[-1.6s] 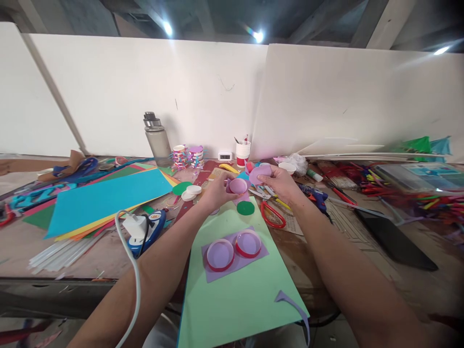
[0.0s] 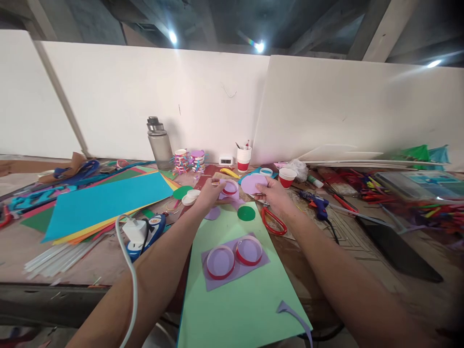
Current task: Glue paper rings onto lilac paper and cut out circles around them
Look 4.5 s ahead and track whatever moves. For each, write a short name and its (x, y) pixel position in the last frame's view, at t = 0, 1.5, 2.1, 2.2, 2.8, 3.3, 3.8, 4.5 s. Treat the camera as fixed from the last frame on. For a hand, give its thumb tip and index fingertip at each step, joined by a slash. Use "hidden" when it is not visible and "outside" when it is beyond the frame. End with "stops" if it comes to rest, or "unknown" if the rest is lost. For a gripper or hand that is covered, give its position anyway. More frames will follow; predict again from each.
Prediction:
lilac paper circle: (254, 184) (282, 166) (249, 184) (247, 185) (235, 181) (228, 175) (228, 177) (213, 216)
left hand: (227, 184)/(220, 181) (232, 186)/(226, 184) (247, 187)/(241, 189) (247, 188)/(241, 190) (232, 183)/(230, 186) (225, 177)/(223, 179) (223, 178)/(221, 179) (215, 207)/(212, 207)
right hand: (252, 186)/(253, 181) (279, 168)/(284, 165) (246, 187)/(249, 181) (244, 188)/(247, 182) (245, 201)/(246, 201) (247, 220)/(249, 208) (247, 220)/(246, 208) (244, 203)/(248, 197)

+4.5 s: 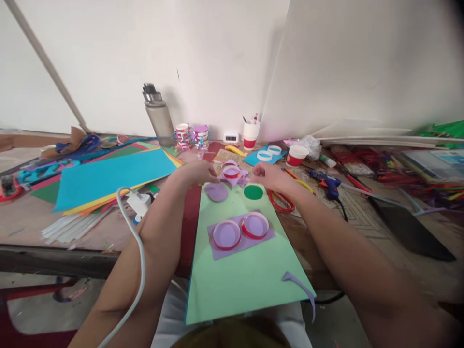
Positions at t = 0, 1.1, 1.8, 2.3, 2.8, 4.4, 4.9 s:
red paper ring on lilac paper: (231, 172) (229, 161) (215, 148) (218, 150) (219, 149) (232, 155) (233, 155)
red-handled scissors: (279, 200) (279, 200) (279, 200) (284, 155) hidden (258, 180) (260, 181)
left hand: (218, 184)/(214, 184) (231, 164)/(223, 157) (215, 149)/(212, 144) (223, 149)/(219, 142) (222, 148)/(216, 145) (239, 153)/(229, 153) (238, 154)/(231, 151)
right hand: (248, 181)/(253, 175) (229, 161)/(234, 154) (278, 196)/(281, 178) (269, 171)/(272, 153) unknown

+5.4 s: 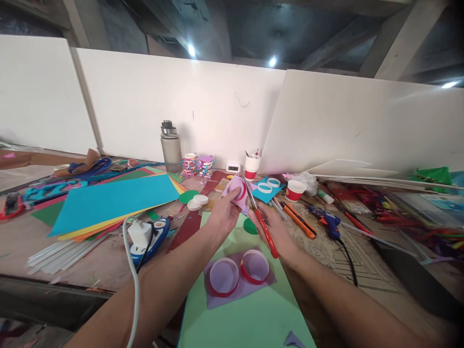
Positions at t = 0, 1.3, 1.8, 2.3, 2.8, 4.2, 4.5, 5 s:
red-handled scissors: (260, 218) (263, 216) (264, 215) (265, 215) hidden (265, 218) (264, 218) (268, 212)

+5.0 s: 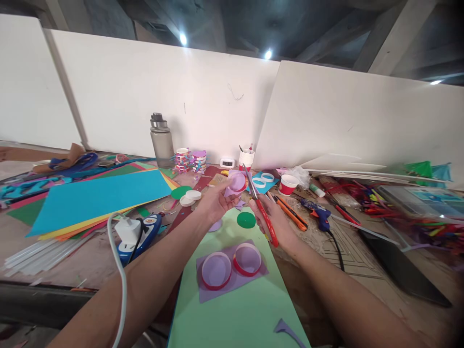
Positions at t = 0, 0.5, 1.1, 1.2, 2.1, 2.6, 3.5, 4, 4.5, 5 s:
left hand: (236, 180)/(233, 180) (238, 183)/(230, 182) (243, 187)/(235, 185) (243, 187)/(235, 185) (237, 181)/(231, 180) (239, 183)/(235, 183) (240, 185)/(235, 183) (240, 185)/(235, 184) (238, 182)/(232, 181) (242, 185)/(235, 184)

